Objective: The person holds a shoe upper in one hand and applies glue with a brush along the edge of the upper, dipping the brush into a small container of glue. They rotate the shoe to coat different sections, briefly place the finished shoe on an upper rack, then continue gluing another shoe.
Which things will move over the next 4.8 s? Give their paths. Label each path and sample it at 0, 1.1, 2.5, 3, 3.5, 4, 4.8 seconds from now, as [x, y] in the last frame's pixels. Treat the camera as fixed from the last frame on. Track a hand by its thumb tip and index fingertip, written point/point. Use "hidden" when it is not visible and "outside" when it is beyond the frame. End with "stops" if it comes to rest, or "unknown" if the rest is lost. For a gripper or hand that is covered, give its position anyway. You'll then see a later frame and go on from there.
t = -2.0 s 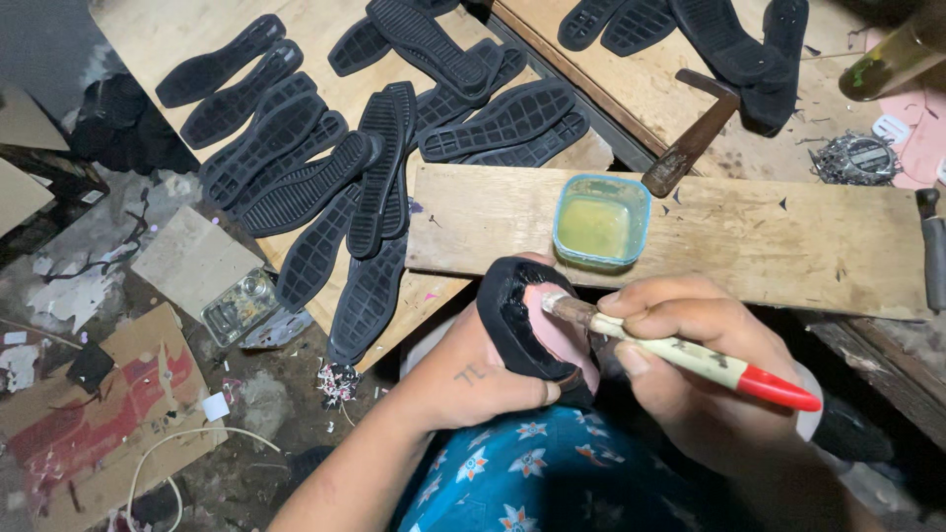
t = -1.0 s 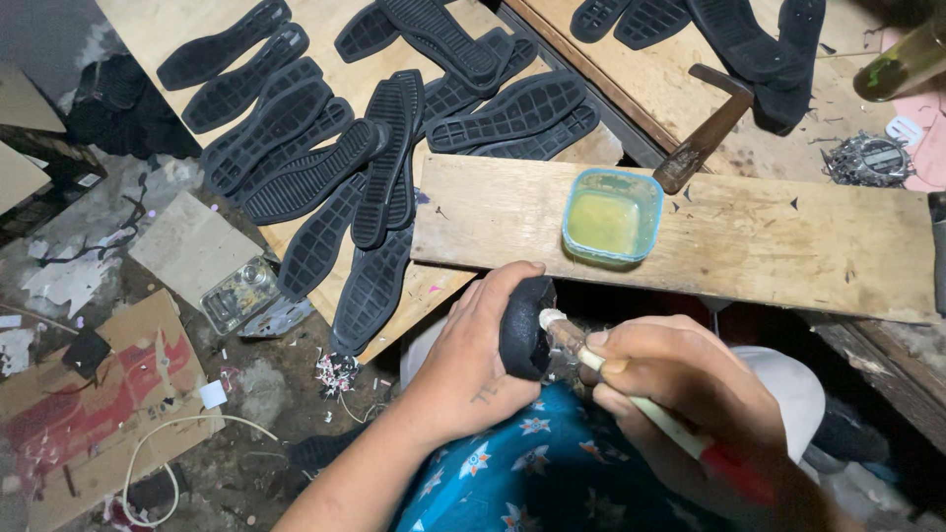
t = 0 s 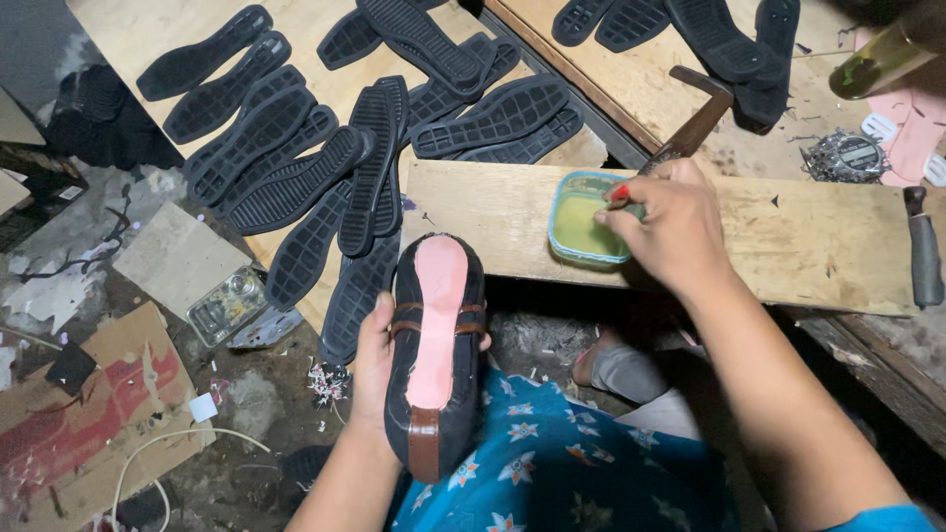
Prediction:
black shoe with brown strap and pink insole: [436, 352] [517, 332] [514, 331] stops
glue brush with cream and red handle: [618, 201] [691, 254] [676, 282] [667, 295] [655, 305] [647, 315] [653, 305]
left hand: [382, 295]/[456, 288] [507, 341]/[510, 262] [511, 339]/[507, 261] [505, 332]/[503, 259] [504, 324]/[503, 256] [495, 315]/[494, 251] [504, 320]/[503, 254]
right hand: [598, 217]/[614, 200] [656, 254]/[682, 231] [641, 289]/[660, 261] [626, 299]/[645, 272] [612, 311]/[632, 286] [606, 319]/[625, 294] [607, 309]/[635, 285]

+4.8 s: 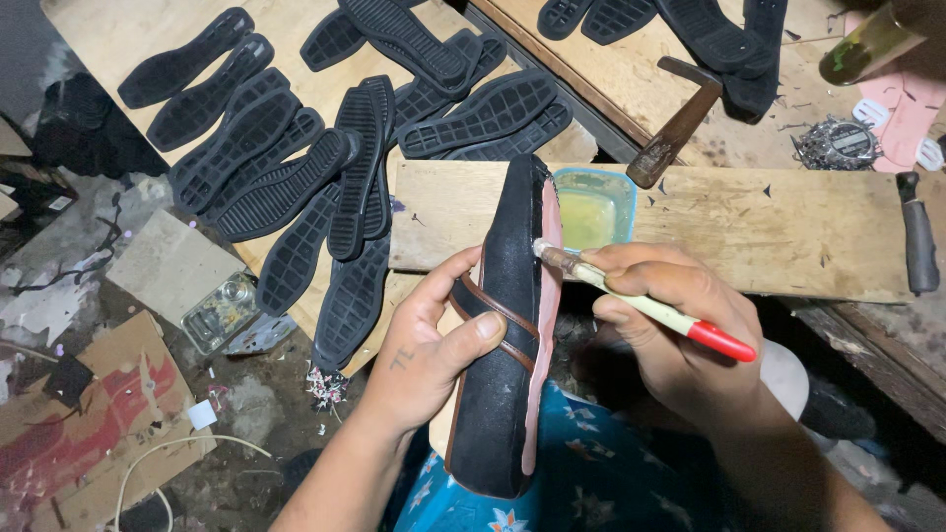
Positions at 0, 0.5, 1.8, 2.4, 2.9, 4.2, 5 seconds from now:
glue brush with cream and red handle: [645, 301] [636, 316] [631, 326] [624, 341] [650, 326] [640, 362] [637, 370]
right hand: [599, 307]/[626, 282] [591, 319]/[616, 296] [586, 331]/[611, 301] [582, 350]/[603, 318] [609, 329]/[627, 307] [604, 368]/[613, 342] [598, 376]/[609, 348]

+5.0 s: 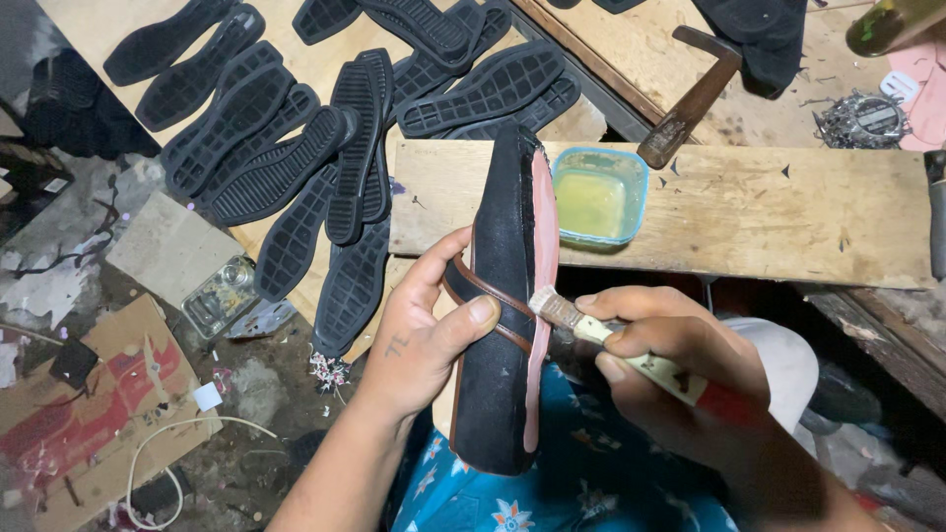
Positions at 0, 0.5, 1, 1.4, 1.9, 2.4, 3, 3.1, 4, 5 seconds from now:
black shoe with brown strap and pink insole: [503, 300] [477, 303] [454, 314] [504, 306] [510, 294] [508, 298] [512, 298] [511, 297] [507, 294] [506, 290]
glue brush with cream and red handle: [647, 361] [657, 200] [676, 181] [687, 271] [673, 312] [657, 333] [653, 352] [648, 358] [641, 369] [655, 355]
left hand: [491, 308]/[485, 233] [439, 291]/[457, 252] [396, 312]/[440, 271] [466, 306]/[497, 246] [495, 320]/[483, 234] [489, 312]/[486, 241] [492, 310]/[486, 238] [491, 308]/[484, 238] [487, 289]/[487, 237] [499, 299]/[479, 236]
right hand: [606, 366]/[618, 338] [632, 216]/[636, 203] [648, 191]/[659, 180] [655, 297]/[661, 262] [618, 325]/[633, 296] [609, 349]/[619, 318] [590, 349]/[615, 320] [587, 357]/[609, 327] [579, 373]/[606, 337] [596, 362]/[616, 331]

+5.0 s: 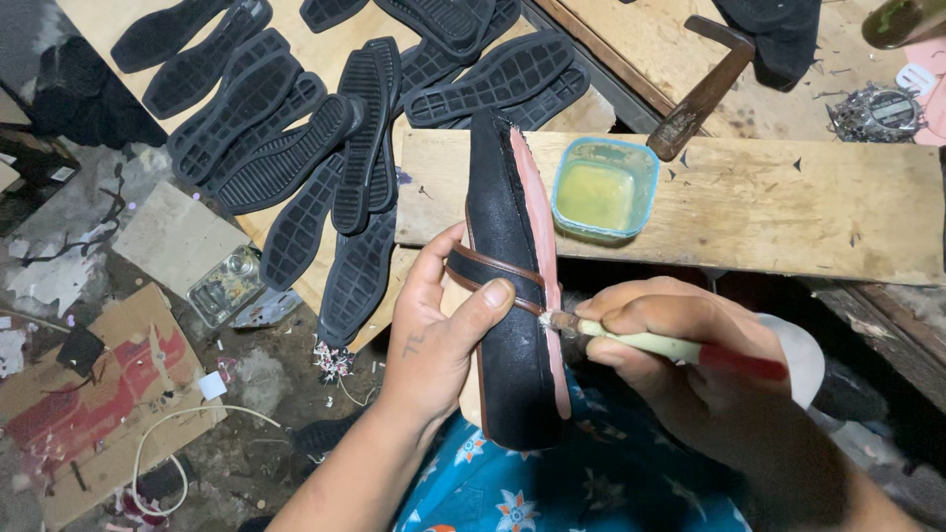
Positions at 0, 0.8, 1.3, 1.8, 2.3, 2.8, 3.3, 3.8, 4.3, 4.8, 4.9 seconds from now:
black shoe with brown strap and pink insole: [511, 281] [507, 276] [500, 270] [487, 272] [441, 269] [468, 235] [505, 217] [515, 220] [511, 220] stops
glue brush with cream and red handle: [662, 346] [627, 391] [626, 397] [727, 284] [646, 167] [683, 238] [674, 346] [661, 343] [655, 345] [649, 366] [649, 372]
left hand: [504, 288]/[485, 226] [495, 276]/[479, 224] [493, 278]/[470, 219] [459, 264]/[459, 237] [371, 306]/[439, 277] [438, 290]/[429, 214] [487, 281]/[459, 200] [500, 293]/[467, 204] [497, 283]/[462, 206] [489, 274]/[456, 203] [487, 272]/[455, 205]
right hand: [602, 352]/[622, 322] [574, 391]/[585, 351] [579, 410]/[596, 367] [663, 288]/[672, 273] [627, 181]/[636, 163] [683, 221]/[668, 221] [628, 338]/[638, 316] [615, 336]/[637, 310] [606, 343]/[620, 319] [603, 368]/[621, 339] [603, 377]/[618, 350]

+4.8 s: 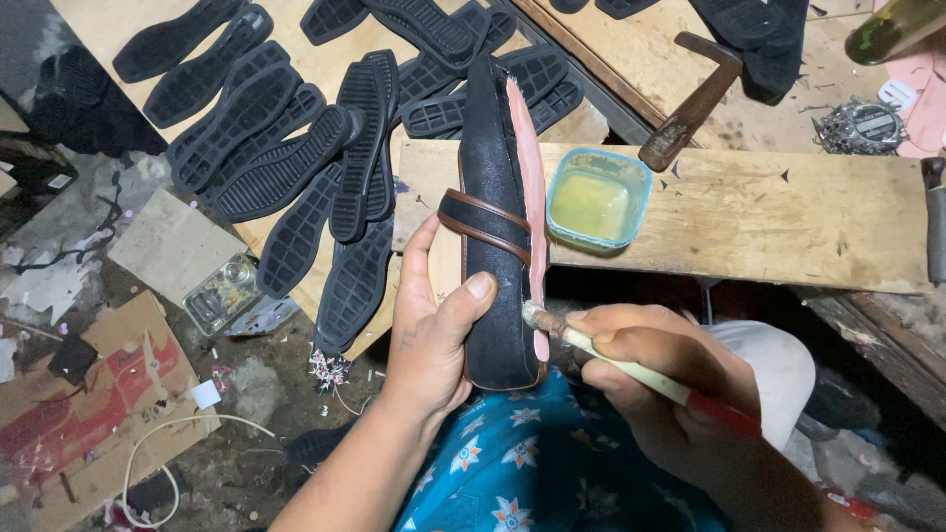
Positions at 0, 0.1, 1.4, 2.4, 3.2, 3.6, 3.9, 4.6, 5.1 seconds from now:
black shoe with brown strap and pink insole: [501, 226] [500, 227] [512, 228] [513, 239] [510, 245] [512, 246] [509, 248] [506, 250] [504, 261]
glue brush with cream and red handle: [641, 372] [642, 379] [668, 384] [666, 377] [666, 393] [662, 376] [661, 376] [663, 377] [735, 328]
left hand: [485, 281]/[452, 212] [483, 280]/[452, 214] [495, 278]/[467, 213] [489, 264]/[479, 221] [481, 254]/[504, 224] [480, 250]/[509, 227] [469, 244]/[506, 238] [467, 247]/[502, 243] [436, 283]/[485, 225]
right hand: [597, 374]/[614, 346] [597, 384]/[611, 357] [580, 368]/[594, 335] [593, 358]/[597, 325] [589, 376]/[589, 350] [587, 362]/[588, 332] [590, 365]/[586, 337] [589, 367]/[588, 343] [651, 299]/[686, 256]

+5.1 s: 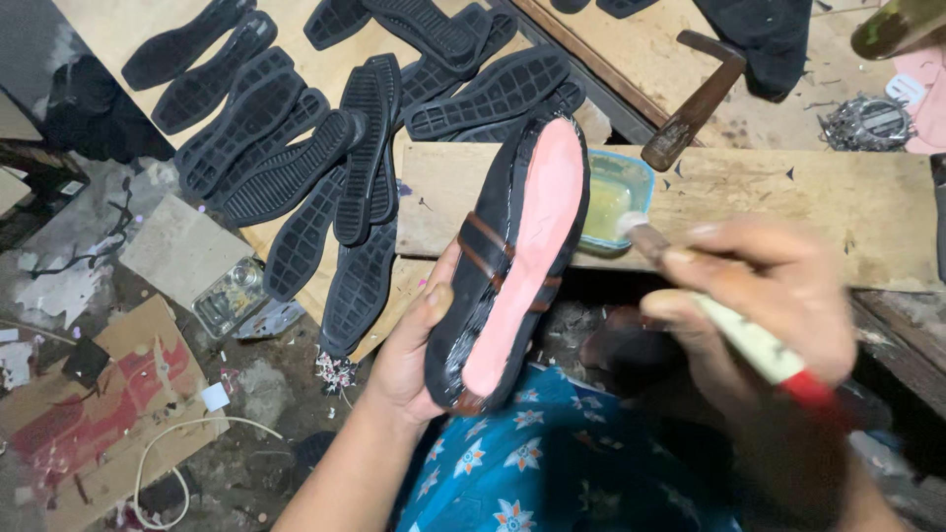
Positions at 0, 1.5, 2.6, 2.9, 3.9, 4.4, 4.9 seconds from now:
black shoe with brown strap and pink insole: [507, 263] [405, 271] [493, 334] [503, 336] [507, 335] [507, 327] [513, 328]
glue brush with cream and red handle: [739, 328] [634, 178] [708, 316] [683, 378] [669, 380] [661, 358] [663, 362]
left hand: [439, 285]/[488, 227] [375, 333]/[358, 291] [481, 383]/[465, 277] [519, 396]/[505, 283] [527, 387]/[517, 284] [527, 374]/[516, 278] [526, 365]/[519, 281]
right hand: [654, 300]/[689, 257] [615, 191]/[625, 180] [650, 333]/[650, 294] [606, 369]/[620, 332] [598, 376]/[603, 349] [600, 351]/[596, 326] [599, 346]/[600, 321]

